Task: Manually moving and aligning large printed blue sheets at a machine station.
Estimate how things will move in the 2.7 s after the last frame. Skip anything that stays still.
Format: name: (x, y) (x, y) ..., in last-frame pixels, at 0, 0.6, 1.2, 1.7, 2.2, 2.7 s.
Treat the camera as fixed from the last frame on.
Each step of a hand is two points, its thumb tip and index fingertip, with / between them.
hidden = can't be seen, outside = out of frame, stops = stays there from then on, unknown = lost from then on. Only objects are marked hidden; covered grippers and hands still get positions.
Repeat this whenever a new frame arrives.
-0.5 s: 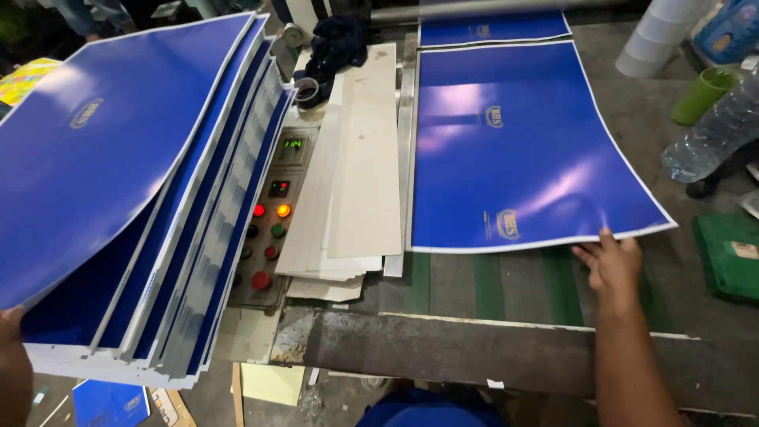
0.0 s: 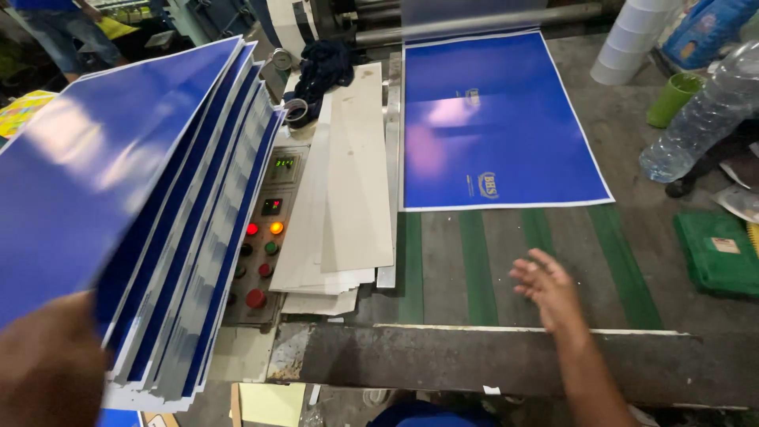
large blue printed sheet: (89, 166) (252, 223) (453, 209) (540, 210) (511, 173) (496, 138)
large blue printed sheet: (136, 243) (136, 243) (136, 243) (136, 243) (114, 226) (56, 182)
left hand: (129, 306)/(138, 304) (457, 323)/(442, 324) (283, 309)/(282, 308) (101, 366)/(71, 363) unknown
right hand: (535, 264)/(538, 250) (423, 343)/(414, 326) (570, 306)/(569, 299) (675, 333)/(674, 327) (602, 265)/(600, 259) (573, 291)/(579, 273)

